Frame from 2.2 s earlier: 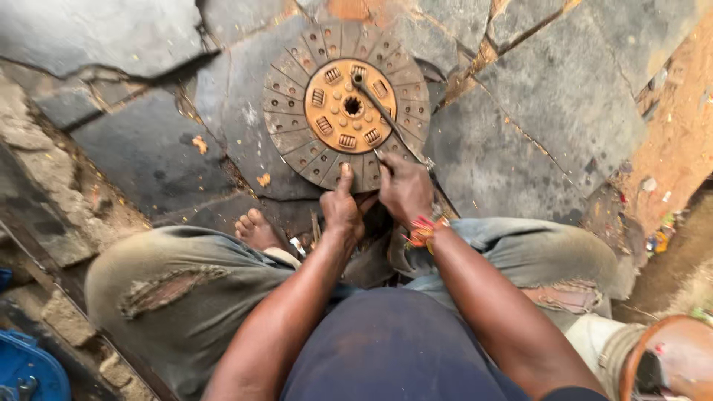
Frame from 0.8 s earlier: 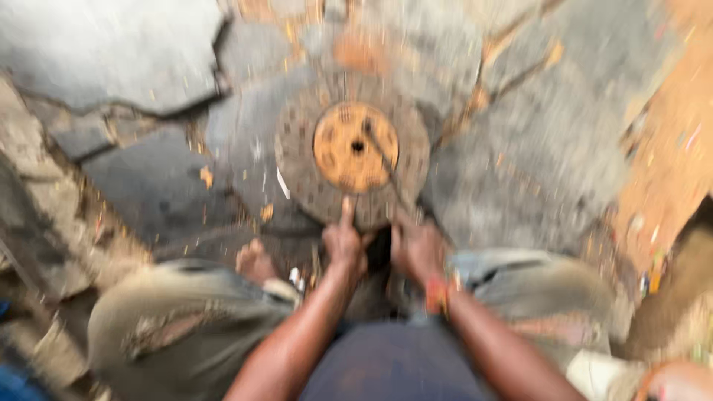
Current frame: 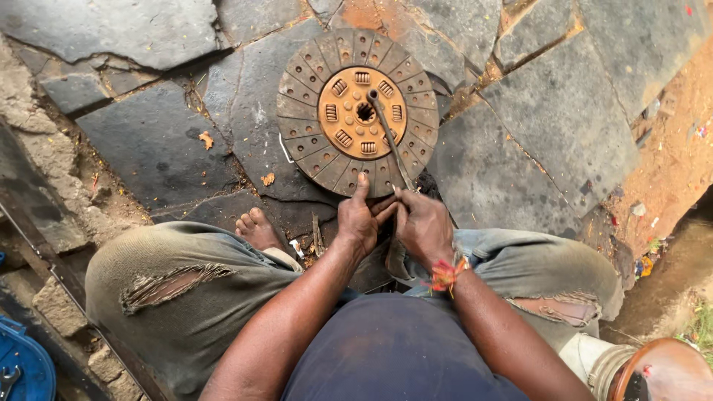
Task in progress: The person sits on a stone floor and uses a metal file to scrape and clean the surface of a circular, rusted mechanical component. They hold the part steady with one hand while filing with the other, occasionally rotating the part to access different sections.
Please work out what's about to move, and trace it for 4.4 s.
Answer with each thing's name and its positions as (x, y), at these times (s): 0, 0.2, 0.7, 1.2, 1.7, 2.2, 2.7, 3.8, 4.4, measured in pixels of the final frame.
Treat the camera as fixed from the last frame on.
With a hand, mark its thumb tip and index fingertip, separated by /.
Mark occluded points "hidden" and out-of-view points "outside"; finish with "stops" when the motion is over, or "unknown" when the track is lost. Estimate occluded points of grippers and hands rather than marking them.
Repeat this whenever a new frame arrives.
thin metal file: (400, 197) (398, 177) (407, 186) (416, 196) (425, 205) (407, 195) (394, 171) (420, 196) (390, 211)
left hand: (360, 175)/(378, 180) (362, 178)/(380, 184) (362, 184)/(377, 186) (361, 178)/(375, 178) (350, 178)/(368, 181) (353, 174)/(367, 177) (350, 177)/(364, 182) (350, 167)/(360, 174) (354, 177)/(370, 190)
right hand: (401, 202)/(398, 189) (401, 180)/(396, 176) (398, 192)/(397, 188) (397, 191)/(396, 186) (420, 209)/(421, 210) (408, 198)/(405, 187) (399, 183)/(396, 178) (421, 201)/(419, 187) (391, 214)/(386, 199)

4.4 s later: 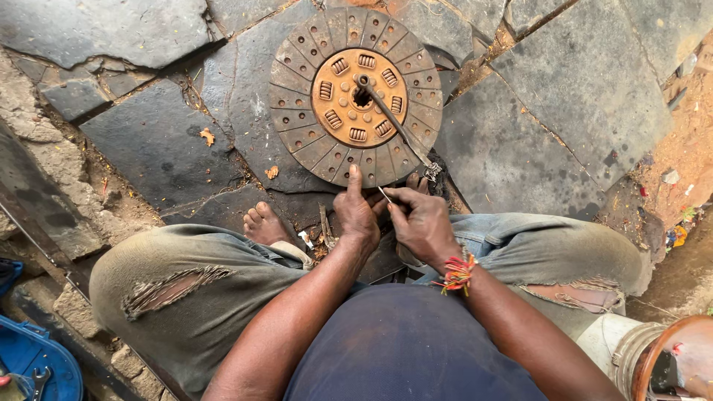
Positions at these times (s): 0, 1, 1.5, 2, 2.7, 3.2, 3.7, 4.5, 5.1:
rusted circular clutch disc: (359, 97) (363, 96) (360, 99) (362, 100) (359, 96) (356, 98) (359, 111) (357, 97) (359, 96)
thin metal file: (391, 203) (393, 210) (395, 182) (395, 211) (419, 193) (396, 164) (399, 196) (393, 159) (394, 162)
left hand: (353, 169)/(372, 181) (362, 169)/(379, 188) (365, 176)/(387, 183) (365, 176)/(384, 184) (362, 170)/(374, 175) (370, 171)/(380, 173) (369, 174)/(378, 173) (367, 176)/(376, 179) (368, 171)/(376, 171)
right hand: (392, 205)/(387, 190) (387, 193)/(386, 198) (386, 166)/(391, 174) (389, 194)/(392, 200) (417, 198)/(416, 185) (399, 167)/(399, 157) (397, 180)/(405, 170) (392, 162)/(396, 158) (395, 159)/(399, 156)

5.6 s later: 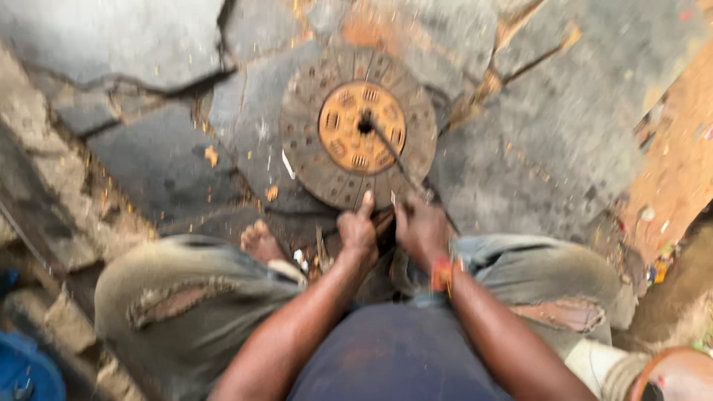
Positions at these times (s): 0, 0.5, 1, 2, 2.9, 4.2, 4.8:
thin metal file: (396, 205) (396, 193) (419, 209) (394, 174) (397, 187) (416, 239) (470, 231)
left hand: (368, 196)/(376, 198) (369, 194)/(377, 199) (363, 192)/(369, 196) (347, 192)/(360, 204) (349, 189)/(356, 204) (337, 182)/(348, 199) (411, 187)/(417, 197)
right hand: (397, 205)/(400, 203) (398, 197)/(400, 193) (417, 214)/(416, 206) (397, 184)/(399, 182) (398, 189)/(400, 183) (419, 242)/(419, 233) (480, 220)/(461, 205)

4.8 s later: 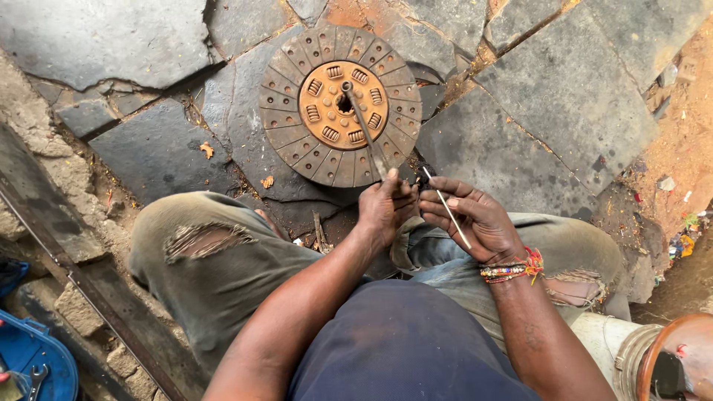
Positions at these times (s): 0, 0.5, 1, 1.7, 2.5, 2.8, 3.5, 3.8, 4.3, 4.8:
rusted circular clutch disc: (343, 105) (332, 118) (329, 109) (342, 108) (346, 102) (347, 116) (348, 110) (347, 101) (341, 110) (344, 107)
thin metal file: (447, 208) (405, 158) (379, 167) (361, 175) (352, 175) (364, 176) (358, 162) (359, 171) (358, 183) (375, 167)
dark metal rod with ring end: (367, 133) (305, 160) (254, 132) (251, 131) (253, 123) (254, 126) (257, 132) (255, 123) (250, 132) (252, 129)
left hand: (394, 172)/(402, 183) (346, 190)/(345, 201) (294, 160)/(295, 174) (295, 150)/(302, 164) (298, 156)/(303, 160) (297, 151)/(302, 159) (298, 150)/(305, 158) (298, 151)/(302, 156) (291, 150)/(298, 161) (293, 151)/(299, 162)
right hand: (455, 197)/(437, 184) (392, 161)/(388, 159) (358, 170)/(357, 166) (326, 162)/(329, 159) (326, 177)/(329, 175) (335, 164)/(341, 165) (327, 166)/(327, 164) (335, 182)/(335, 180) (340, 177)/(344, 174) (345, 172)/(346, 169)

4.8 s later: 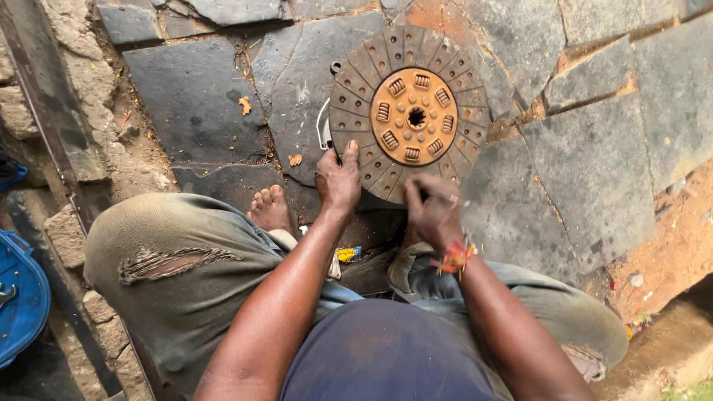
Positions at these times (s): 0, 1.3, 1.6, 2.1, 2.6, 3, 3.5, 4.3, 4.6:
thin metal file: (439, 194) (413, 179) (401, 172) (402, 161) (404, 168) (427, 196) (446, 199) (461, 185) (452, 186)
right hand: (405, 188)/(406, 185) (385, 171)/(386, 170) (380, 168)/(384, 168) (385, 165)/(385, 164) (382, 166)/(384, 167) (404, 185)/(406, 184) (420, 191)/(423, 189) (434, 183)/(433, 180) (433, 188)/(436, 195)

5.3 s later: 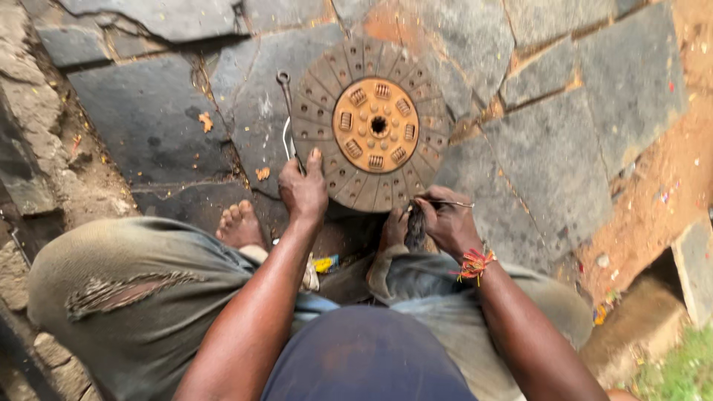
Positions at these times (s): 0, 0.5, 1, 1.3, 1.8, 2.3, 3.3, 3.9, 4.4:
thin metal file: (442, 202) (453, 178) (453, 171) (438, 175) (456, 172) (450, 179) (440, 177) (432, 186) (419, 189)
dark metal rod with ring end: (291, 120) (283, 116) (281, 118) (286, 119) (282, 118) (283, 121) (276, 116) (252, 133) (297, 143)
left hand: (315, 144)/(308, 158) (311, 147)/(299, 160) (309, 145)/(300, 164) (312, 148)/(307, 163) (309, 147)/(306, 163) (308, 148)/(304, 164) (308, 145)/(303, 161) (284, 156)/(286, 152) (329, 164)/(325, 168)
right hand: (420, 189)/(425, 194) (423, 185)/(421, 186) (426, 172)/(423, 170) (419, 169)/(416, 167) (419, 163)/(414, 168) (427, 173)/(426, 175) (416, 170)/(415, 171) (410, 178)/(407, 177) (391, 182)/(395, 184)

